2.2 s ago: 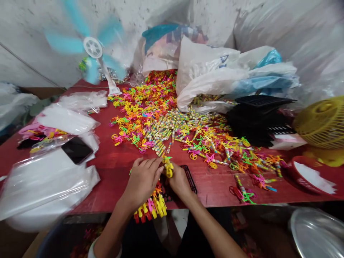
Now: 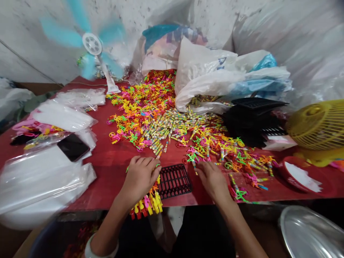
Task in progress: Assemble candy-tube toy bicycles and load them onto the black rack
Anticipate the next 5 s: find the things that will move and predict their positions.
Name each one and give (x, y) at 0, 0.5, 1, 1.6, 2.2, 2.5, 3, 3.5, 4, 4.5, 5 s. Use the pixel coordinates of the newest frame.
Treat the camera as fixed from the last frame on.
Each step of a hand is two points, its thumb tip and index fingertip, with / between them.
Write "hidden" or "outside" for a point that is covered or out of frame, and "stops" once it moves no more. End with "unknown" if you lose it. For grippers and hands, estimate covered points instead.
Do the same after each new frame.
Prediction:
green and pink toy bicycle: (192, 157) (182, 172) (169, 194) (162, 197) (164, 198) (163, 199) (162, 195) (162, 194) (161, 193) (160, 194) (161, 196)
pink toy bicycle with yellow wheels: hidden hidden hidden hidden hidden (204, 152) (165, 163) (169, 160) (161, 173) (159, 175) hidden
pink and yellow toy bicycle: hidden hidden hidden hidden hidden hidden hidden hidden hidden (211, 149) (170, 164)
left hand: (159, 167)/(160, 164) (159, 167)/(160, 164) (159, 166)/(161, 163) (167, 180)/(167, 183) (167, 183)/(170, 173) (169, 182)/(167, 162) (159, 164)/(160, 154) (160, 164)/(160, 150) (163, 165)/(163, 154) (163, 165)/(162, 160) (161, 166)/(164, 156)
right hand: (198, 169)/(195, 168) (174, 178)/(175, 176) (168, 201)/(159, 196) (166, 204)/(155, 188) (177, 175)/(172, 174) (202, 157)/(202, 154) (157, 166)/(157, 164) (158, 165)/(161, 168) (162, 171)/(154, 169) (206, 148)/(209, 149) (163, 168)/(163, 168)

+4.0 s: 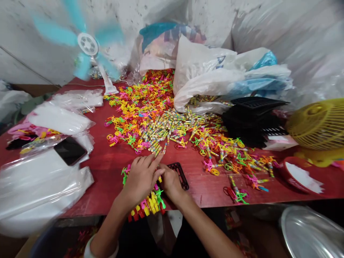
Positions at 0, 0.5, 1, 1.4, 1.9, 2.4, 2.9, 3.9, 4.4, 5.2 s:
green and pink toy bicycle: (160, 198) (159, 200) (160, 201) (161, 203) (161, 203) (160, 204) (161, 205) hidden hidden hidden
pink and yellow toy bicycle: hidden (210, 151) (169, 167) (163, 178) (164, 177) (164, 178) (164, 178) hidden hidden hidden
pink toy bicycle with orange wheels: (180, 143) (180, 143) (180, 143) (180, 143) (180, 151) (183, 155) (171, 200) (167, 211) (169, 209) hidden
pink toy bicycle with yellow wheels: (211, 168) (211, 168) (211, 168) (211, 168) (211, 168) (211, 168) (211, 168) (207, 165) (189, 184) (169, 203)
left hand: (161, 169)/(161, 158) (161, 169)/(161, 164) (159, 170)/(162, 159) (164, 171)/(164, 164) (164, 171)/(163, 165) (163, 172)/(162, 163) (160, 179)/(166, 166) (169, 190)/(173, 181) (166, 190)/(169, 172) (170, 196)/(172, 184)
right hand: (160, 174)/(153, 172) (205, 150)/(208, 151) (162, 172)/(162, 172) (168, 176)/(159, 170) (178, 156)/(177, 153) (188, 161)/(188, 162) (167, 202)/(163, 198) (213, 164)/(210, 166) (180, 188)/(181, 182) (169, 199)/(161, 192)

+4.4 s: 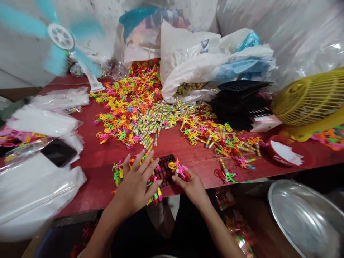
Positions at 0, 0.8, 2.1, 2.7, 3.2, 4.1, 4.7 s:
pink toy bicycle with yellow wheels: (179, 170) (161, 190) (159, 186) (160, 184) (159, 186) (159, 188) hidden
green toy bicycle with red wheels: (226, 174) (226, 174) (180, 157) (158, 161) (157, 163) hidden hidden
yellow toy bicycle: hidden hidden hidden hidden (203, 137) (185, 168) (170, 184)
left hand: (157, 179)/(160, 161) (161, 183)/(163, 172) (158, 161)/(159, 155) (159, 162)/(158, 147) (159, 162)/(158, 154) (159, 169)/(162, 156) (158, 178)/(165, 162)
right hand: (171, 175)/(173, 170) (162, 187)/(154, 182) (172, 162)/(172, 160) (160, 166)/(152, 159) (198, 142)/(195, 139) (173, 172)/(174, 168) (167, 189)/(160, 186)

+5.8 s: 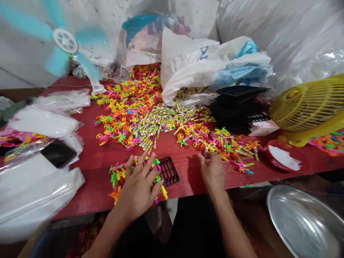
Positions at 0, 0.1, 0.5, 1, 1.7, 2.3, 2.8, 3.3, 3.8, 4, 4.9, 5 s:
black slotted plastic rack: (147, 178) (145, 179) (144, 186) (143, 186) (143, 186) (143, 188) (142, 187) (139, 186) (140, 184) stops
yellow toy bicycle: (163, 191) (162, 192) (156, 201) (155, 202) (156, 203) (156, 206) hidden hidden hidden hidden hidden hidden
yellow and orange toy bicycle: (207, 152) (208, 150) (194, 150) (162, 165) (158, 172) (158, 173) (157, 172) (153, 169) (153, 166) hidden hidden hidden
pink toy bicycle with yellow wheels: hidden hidden hidden hidden (201, 144) (181, 176) (161, 204) (158, 198) (158, 195) stops
green toy bicycle with orange wheels: (183, 143) (183, 143) (183, 143) (183, 143) (183, 143) (183, 143) (183, 143) (183, 143) (176, 152) (172, 160) (161, 161) (161, 163)
left hand: (161, 180)/(160, 177) (160, 180)/(160, 176) (154, 176)/(157, 166) (156, 169)/(157, 159) (161, 171)/(160, 162) (159, 178)/(160, 165) (162, 189)/(165, 180) (163, 188)/(156, 182) (158, 181)/(157, 173) (155, 163)/(156, 152) (153, 159)/(160, 151) (153, 159)/(160, 152)
right hand: (196, 157)/(198, 157) (205, 154)/(208, 153) (188, 160)/(198, 156) (158, 171)/(159, 170) (194, 150)/(194, 147) (171, 180)/(172, 177) (164, 201)/(155, 193) (164, 187)/(157, 188) (175, 159)/(175, 160) (164, 167)/(166, 165) (158, 168)/(155, 165) (158, 168)/(155, 165)

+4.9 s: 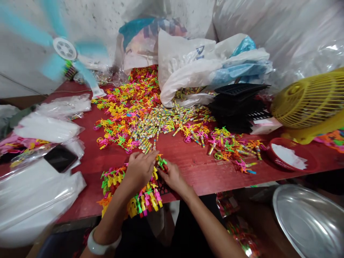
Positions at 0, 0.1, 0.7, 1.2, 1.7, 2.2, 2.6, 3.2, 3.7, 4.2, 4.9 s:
green toy bicycle with orange wheels: (161, 163) (161, 164) (158, 166) (152, 168) (153, 169) hidden hidden hidden hidden hidden hidden
yellow toy bicycle: hidden hidden hidden hidden (199, 135) (174, 176) (166, 183) (160, 189) (159, 187) (158, 192) (158, 191)
yellow, pink and green toy bicycle: hidden hidden hidden hidden hidden hidden hidden hidden (225, 141) (190, 160) (164, 160)
left hand: (153, 160)/(160, 153) (153, 160)/(160, 153) (153, 161)/(158, 155) (161, 170)/(157, 162) (164, 167)/(156, 162) (156, 168)/(153, 154) (155, 173)/(158, 159) (157, 176)/(160, 169) (158, 175)/(158, 175) (155, 176)/(156, 168) (156, 165)/(156, 158)
right hand: (158, 169)/(156, 166) (158, 170)/(155, 166) (158, 173)/(153, 164) (163, 169)/(155, 166) (196, 139)/(197, 139) (167, 182)/(168, 178) (162, 189)/(158, 187) (163, 187)/(154, 179) (218, 142)/(222, 142) (196, 169)/(196, 169) (159, 165)/(160, 166)

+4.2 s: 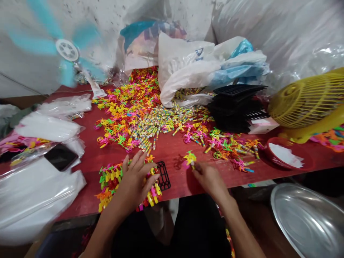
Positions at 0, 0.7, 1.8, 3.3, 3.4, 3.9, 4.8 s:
yellow, pink and green toy bicycle: (189, 159) (164, 159) (156, 166) hidden hidden hidden hidden
pink toy bicycle: hidden hidden (210, 142) (165, 191) stops
left hand: (155, 173)/(156, 166) (156, 163)/(156, 156) (159, 165)/(156, 156) (160, 175)/(166, 167) (164, 182)/(168, 173) (163, 175)/(168, 170) (164, 172)/(164, 159)
right hand: (196, 167)/(195, 167) (158, 164)/(160, 164) (207, 148)/(212, 145) (166, 192)/(158, 188) (165, 192)/(157, 187) (165, 189)/(154, 179) (192, 166)/(196, 163)

